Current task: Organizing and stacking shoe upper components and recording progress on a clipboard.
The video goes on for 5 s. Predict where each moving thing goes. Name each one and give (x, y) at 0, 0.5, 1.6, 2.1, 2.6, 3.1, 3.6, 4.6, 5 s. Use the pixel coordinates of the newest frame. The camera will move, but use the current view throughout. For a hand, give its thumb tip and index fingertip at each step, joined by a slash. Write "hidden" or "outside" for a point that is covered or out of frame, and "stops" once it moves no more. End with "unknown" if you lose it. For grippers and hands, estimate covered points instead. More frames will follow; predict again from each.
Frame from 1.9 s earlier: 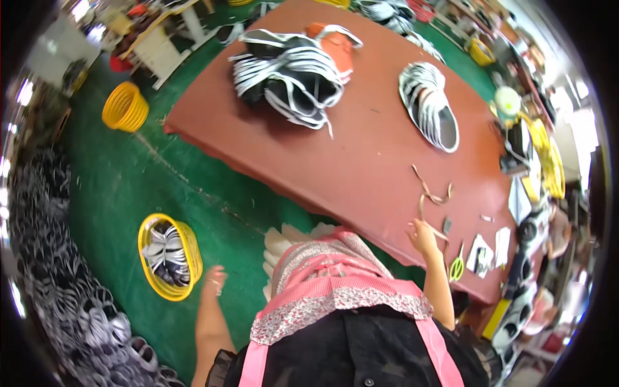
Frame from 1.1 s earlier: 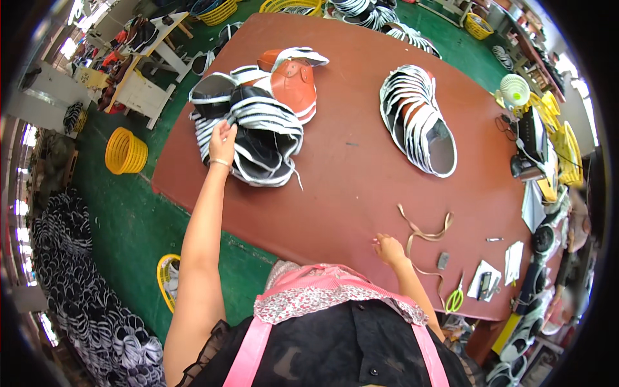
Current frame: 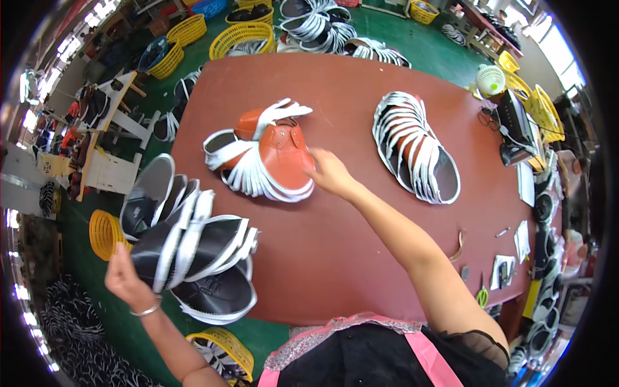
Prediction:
bundle of black shoe uppers: (190, 242) (187, 224) stops
large stack of orange shoe uppers: (247, 158) (284, 201) (381, 294) (374, 298) (385, 304) (370, 288) (402, 297) (388, 287) (356, 269)
short stack of orange shoe uppers: (286, 157) (323, 152) (413, 272) (409, 272) (418, 273) (405, 269) (402, 265) (442, 235) (442, 235)
white tying strap: hidden hidden (380, 292) (375, 281) (379, 264) (486, 229) (465, 243) stops
green-handled scissors: (482, 294) (482, 294) (482, 294) (482, 294) (482, 294) (484, 293) (487, 291) (499, 303) (499, 303)
left hand: (123, 242)/(137, 256) (230, 216)/(219, 205) (377, 315)/(377, 314) (369, 310)/(366, 310) (405, 304)/(395, 278) (366, 272)/(355, 250) (382, 284)/(401, 261) (336, 236)/(327, 222) (282, 229)/(277, 230)
right hand: (307, 170)/(309, 151) (312, 205)/(330, 193) (420, 310)/(419, 301) (405, 291)/(402, 283) (411, 278)/(408, 276) (565, 213)/(562, 206) (486, 293)/(488, 292) (417, 279)/(405, 280) (471, 283)/(471, 281)

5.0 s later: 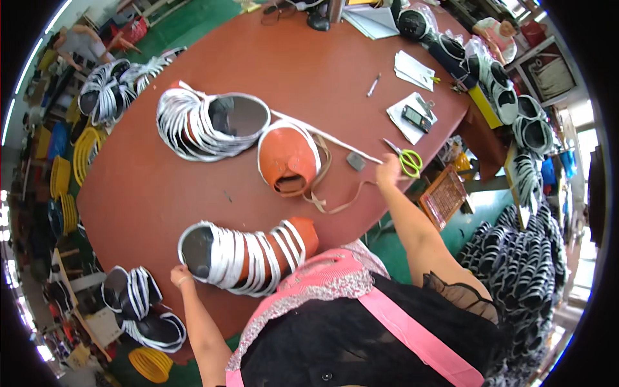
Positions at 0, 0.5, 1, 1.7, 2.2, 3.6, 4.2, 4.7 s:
large stack of orange shoe uppers: (247, 257) (247, 257) (247, 257) (247, 257) (247, 257) (245, 252) (234, 254) (226, 254)
green-handled scissors: (406, 160) (410, 156) (163, 363) (159, 263) (165, 256) (166, 263) (163, 253) (162, 255)
left hand: (186, 264)/(184, 267) (184, 259)/(186, 264) (187, 254)/(190, 256) (180, 258)/(183, 258) (182, 262)/(183, 261) (183, 247)/(191, 248) (176, 254)/(179, 255) (171, 258)/(174, 258)
right hand: (386, 162)/(385, 160) (409, 158)/(415, 151) (194, 369)/(165, 354) (202, 245)/(193, 225) (197, 248)/(200, 225) (200, 252)/(193, 235) (191, 249)/(180, 229) (185, 253)/(174, 231)

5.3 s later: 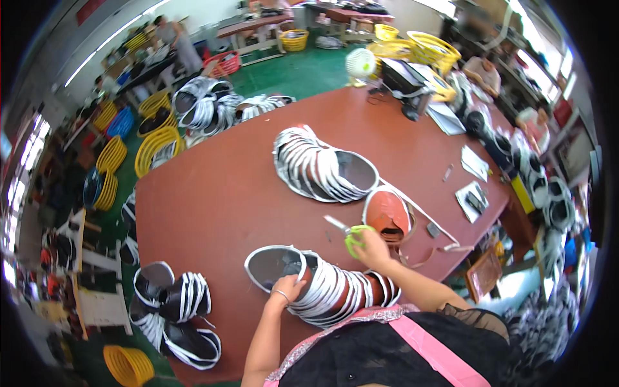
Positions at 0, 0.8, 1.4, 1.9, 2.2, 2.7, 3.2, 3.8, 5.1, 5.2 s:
large stack of orange shoe uppers: (321, 286) (329, 292) (334, 296) (337, 299) (331, 305) (349, 283) (345, 281) (343, 278) stops
green-handled scissors: (352, 234) (445, 223) stops
nested pair of orange shoe uppers: hidden hidden hidden hidden hidden hidden hidden (351, 279) (332, 340) (334, 338)
left hand: (306, 282)/(300, 280) (314, 270)/(303, 273) (324, 286)/(307, 292) (325, 283)/(319, 287) (323, 291)/(324, 288) (331, 303)/(349, 285) (349, 300)/(329, 295) (397, 300)/(389, 300) (359, 344)/(335, 344) (363, 337)/(342, 338)
right hand: (352, 245)/(355, 232) (420, 249)/(423, 250) (384, 278)/(377, 282) (399, 277)/(386, 281) (376, 300)/(366, 291) (375, 326)/(371, 311) (381, 253)/(373, 245) (376, 268)/(370, 267) (375, 269)/(374, 271) (375, 268)/(374, 271)

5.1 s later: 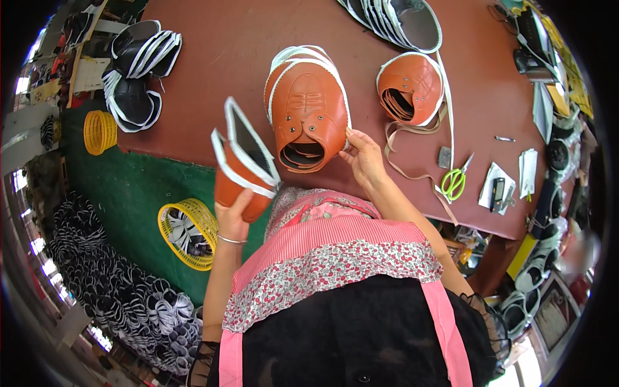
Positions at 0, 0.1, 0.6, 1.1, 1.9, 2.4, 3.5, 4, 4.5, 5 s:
large stack of orange shoe uppers: (308, 110) (307, 110) (312, 106) (310, 95) (306, 123) (307, 120) (314, 129) (311, 138) (301, 142) (302, 127)
small gray cleaning block: (445, 158) (445, 158) (445, 158) (446, 157) (288, 119) (340, 69) (338, 171) (365, 157) (348, 155) (320, 128)
nested pair of orange shoe uppers: (244, 164) (246, 163) (224, 48) stops
small nested set of orange shoe uppers: hidden hidden hidden hidden hidden hidden hidden (301, 139) (245, 197) (286, 146)
left hand: (250, 190)/(234, 169) (262, 187)/(245, 168) (297, 137)/(285, 139) (352, 144)/(327, 139) (338, 182)/(326, 186) (336, 184)/(324, 183) (323, 166)/(305, 177) (321, 179)/(298, 186) (246, 196)/(241, 185) (320, 171)/(307, 169)
right hand: (349, 130)/(347, 132) (351, 129)/(348, 132) (357, 135)/(354, 135) (437, 153)/(449, 161) (295, 125)/(299, 115) (339, 72)/(347, 68) (335, 167)/(340, 167) (361, 145)/(360, 147) (345, 142)/(342, 145) (309, 128)/(317, 124)

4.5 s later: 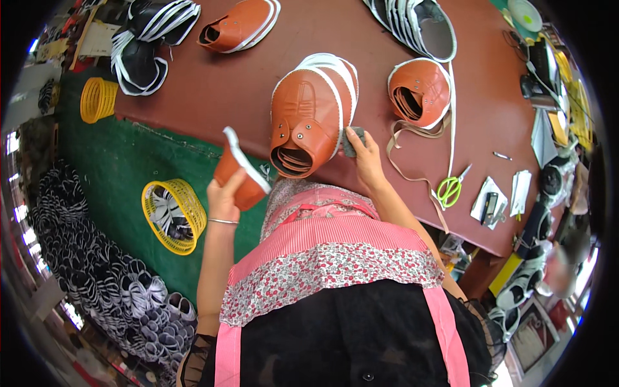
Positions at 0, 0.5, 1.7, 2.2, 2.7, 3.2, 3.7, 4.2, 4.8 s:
large stack of orange shoe uppers: (311, 116) (317, 97) stops
small gray cleaning block: (353, 141) (329, 108) (349, 118) (354, 124) (351, 126) (348, 128) (348, 131) (356, 125) (314, 137)
small nested set of orange shoe uppers: (241, 172) (290, 124) (289, 124) (289, 129) (248, 163) (281, 136) (284, 131) (244, 156) (271, 139)
left hand: (243, 170)/(237, 161) (322, 154)/(308, 151) (299, 149)/(292, 141) (317, 176)/(306, 167) (259, 187)/(251, 168) (303, 178)/(295, 168) (301, 171)/(290, 160) (238, 181)/(238, 163) (283, 189)/(272, 164)
right hand: (350, 130)/(346, 133) (318, 109)/(325, 108) (341, 120)/(346, 120) (354, 115)/(350, 121) (353, 117)/(350, 118) (353, 117)/(346, 117) (350, 122)/(344, 121) (358, 116)/(355, 116) (320, 131)/(315, 131)

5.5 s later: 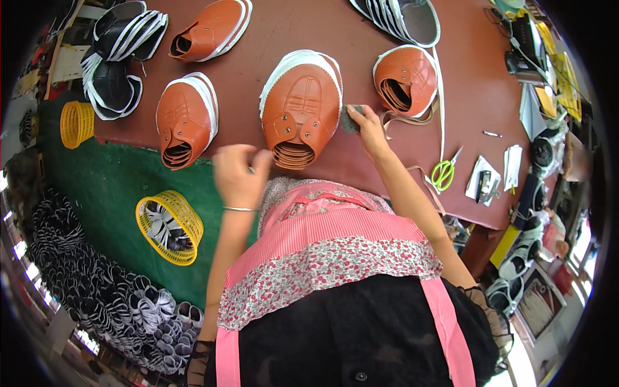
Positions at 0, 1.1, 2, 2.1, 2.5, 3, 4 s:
small gray cleaning block: (352, 118) (341, 121) (346, 115) (325, 135) (347, 115) (330, 90) (338, 114)
single orange shoe upper: hidden (269, 133) (180, 115) stops
orange shoe uppers with white trim: hidden hidden hidden (288, 118) (252, 148) (280, 116) (262, 133)
left hand: (270, 156)/(252, 149) (307, 170)/(296, 162) (256, 136)/(240, 144) (299, 164)/(289, 162) (262, 178)/(261, 168) (309, 152)/(303, 145) (283, 168)/(270, 152)
right hand: (351, 108)/(348, 109) (338, 111)/(336, 113) (342, 106)/(339, 108) (321, 128)/(320, 128) (344, 105)/(344, 108) (323, 90)/(334, 89) (329, 106)/(329, 109)

